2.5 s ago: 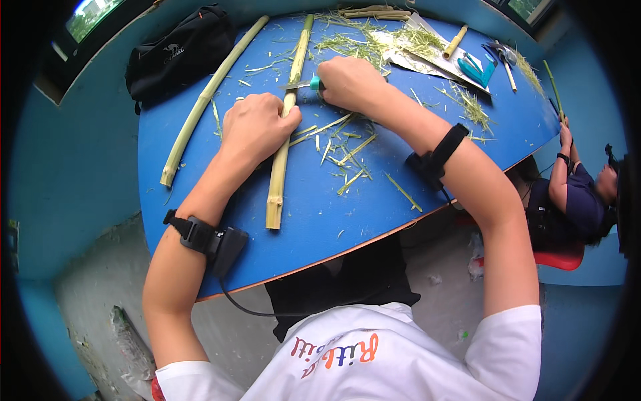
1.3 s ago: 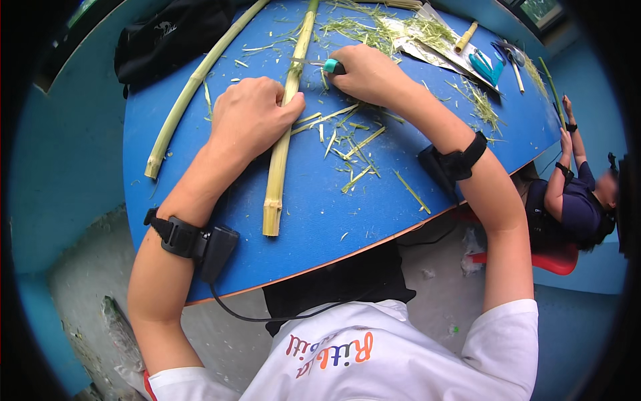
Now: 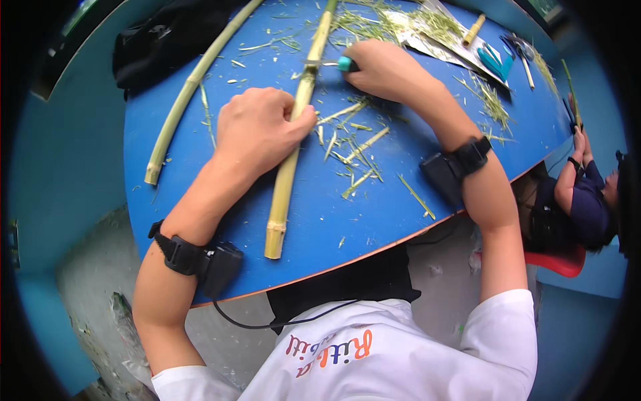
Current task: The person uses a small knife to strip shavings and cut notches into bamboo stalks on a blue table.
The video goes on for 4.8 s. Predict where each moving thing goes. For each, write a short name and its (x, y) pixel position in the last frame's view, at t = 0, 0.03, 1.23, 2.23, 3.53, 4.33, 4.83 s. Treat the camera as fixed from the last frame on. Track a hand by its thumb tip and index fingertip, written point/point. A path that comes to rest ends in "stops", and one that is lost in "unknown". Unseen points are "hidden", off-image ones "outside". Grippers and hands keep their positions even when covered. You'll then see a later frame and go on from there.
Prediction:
small knife with teal and black handle: (344, 64) (339, 62) (337, 84) (339, 71) (341, 68) (341, 46) (348, 30)
left hand: (312, 113)/(288, 121) (310, 113)/(286, 120) (310, 103)/(289, 123) (305, 96)/(280, 118) (302, 113)/(274, 129) (304, 119)/(278, 131) (302, 121)/(275, 134)
right hand: (353, 75)/(361, 72) (349, 74)/(357, 71) (345, 91)/(351, 87) (352, 80)/(355, 74) (339, 80)/(364, 73) (335, 46)/(362, 55) (335, 32)/(363, 44)

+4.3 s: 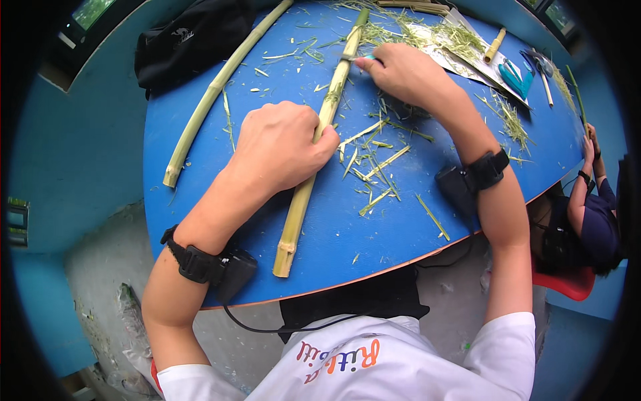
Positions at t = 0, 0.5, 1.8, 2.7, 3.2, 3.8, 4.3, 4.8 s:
straight partly peeled bamboo stalk: (324, 122) (322, 124) (320, 127) (330, 132) (334, 130) (311, 130) (318, 144) (321, 147)
small knife with teal and black handle: (367, 59) (373, 44) (365, 80) (379, 46) (379, 54) (385, 54) (373, 67) (375, 64)
left hand: (329, 130)/(302, 140) (327, 132)/(300, 143) (323, 144)/(294, 150) (333, 153)/(310, 156) (338, 153)/(305, 157) (314, 151)/(286, 159) (329, 153)/(288, 165) (332, 149)/(303, 152)
right hand: (361, 59)/(387, 69) (361, 45)/(388, 58) (362, 89)/(389, 86) (370, 50)/(396, 60) (370, 60)/(398, 71) (379, 55)/(404, 65) (367, 71)/(394, 79) (369, 67)/(396, 72)

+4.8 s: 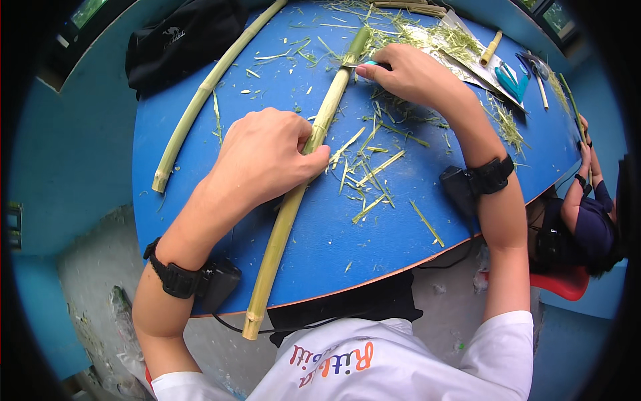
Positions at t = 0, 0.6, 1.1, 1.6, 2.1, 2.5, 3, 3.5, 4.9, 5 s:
straight partly peeled bamboo stalk: (311, 150) (300, 150) (298, 151) (302, 158) (284, 155) (284, 149) (285, 159) stops
small knife with teal and black handle: (367, 65) (366, 59) (368, 60) (384, 44) (360, 61) (361, 67) (387, 49) (362, 61) (357, 60) (351, 83)
left hand: (321, 153)/(292, 155) (309, 154)/(275, 158) (307, 152)/(275, 162) (310, 159)/(276, 163) (283, 152)/(246, 166) (322, 116)/(276, 125) (321, 120)/(282, 129) (325, 116)/(283, 127) (299, 197)/(253, 190) (298, 191)/(256, 189)
right hand: (361, 68)/(388, 73) (361, 58)/(379, 65) (364, 65)/(392, 78) (381, 42)/(405, 53) (359, 62)/(381, 69) (355, 70)/(378, 76) (373, 50)/(401, 67) (356, 64)/(382, 75) (352, 64)/(384, 74) (345, 83)/(377, 90)

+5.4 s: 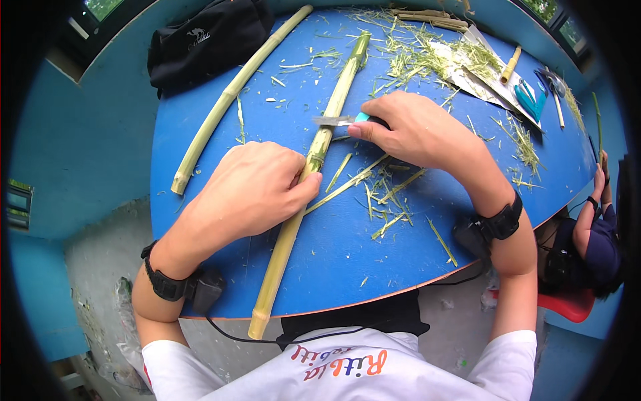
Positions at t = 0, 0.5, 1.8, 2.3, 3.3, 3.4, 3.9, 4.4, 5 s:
straight partly peeled bamboo stalk: (311, 168) (310, 167) (308, 162) (312, 164) (306, 157) (308, 158) (312, 161) (308, 157) (301, 157)
small knife with teal and black handle: (360, 119) (364, 108) (368, 101) (372, 84) (371, 73) (378, 63) (376, 61) (361, 60) (363, 74)
right hand: (353, 129)/(382, 127) (359, 114)/(388, 119) (361, 106)/(391, 111) (365, 89)/(393, 100) (364, 76)/(394, 86) (368, 70)/(396, 80) (367, 66)/(395, 77) (353, 67)/(379, 74) (357, 79)/(385, 87)

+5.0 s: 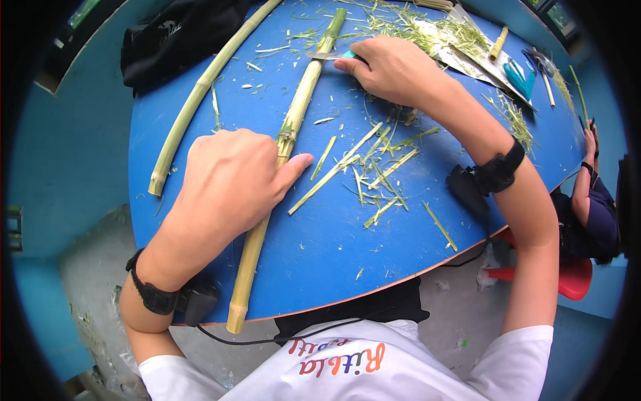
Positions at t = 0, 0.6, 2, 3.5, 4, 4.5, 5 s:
straight partly peeled bamboo stalk: (283, 146) (280, 144) (283, 144) (288, 150) (293, 151) (307, 158) (313, 160)
small knife with teal and black handle: (347, 56) (342, 46) (380, 23) (334, 18) outside (369, 64) (366, 116)
left hand: (297, 155)/(254, 177) (295, 151)/(249, 176) (297, 151)/(253, 171) (296, 162)/(258, 181) (307, 164)/(264, 184) (319, 160)/(272, 174) (331, 172)/(288, 173)
right hand: (340, 61)/(370, 69) (335, 50)/(365, 58) (365, 21)/(400, 40) (338, 25)/(350, 22) outside (362, 78)/(382, 73) (359, 132)/(381, 120)

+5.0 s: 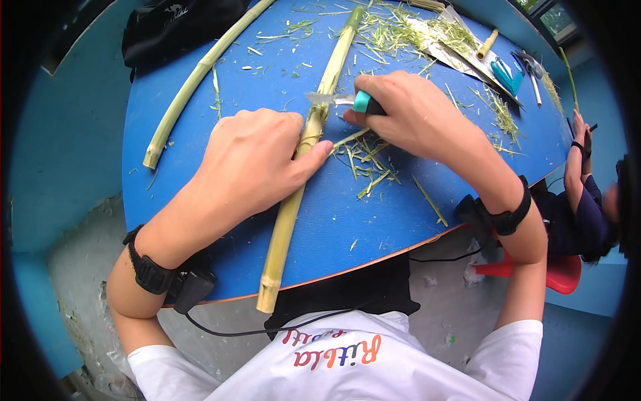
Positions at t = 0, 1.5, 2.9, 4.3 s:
straight partly peeled bamboo stalk: (309, 138) (293, 119) (301, 107) (300, 113)
small knife with teal and black handle: (361, 101) (327, 86) (334, 59) (371, 67)
left hand: (326, 150)/(284, 151) (299, 114)/(273, 125) (303, 112)/(280, 120) (307, 116)/(277, 127)
right hand: (354, 115)/(375, 106) (338, 97)/(348, 93) (358, 67)/(362, 65) (386, 78)/(393, 77)

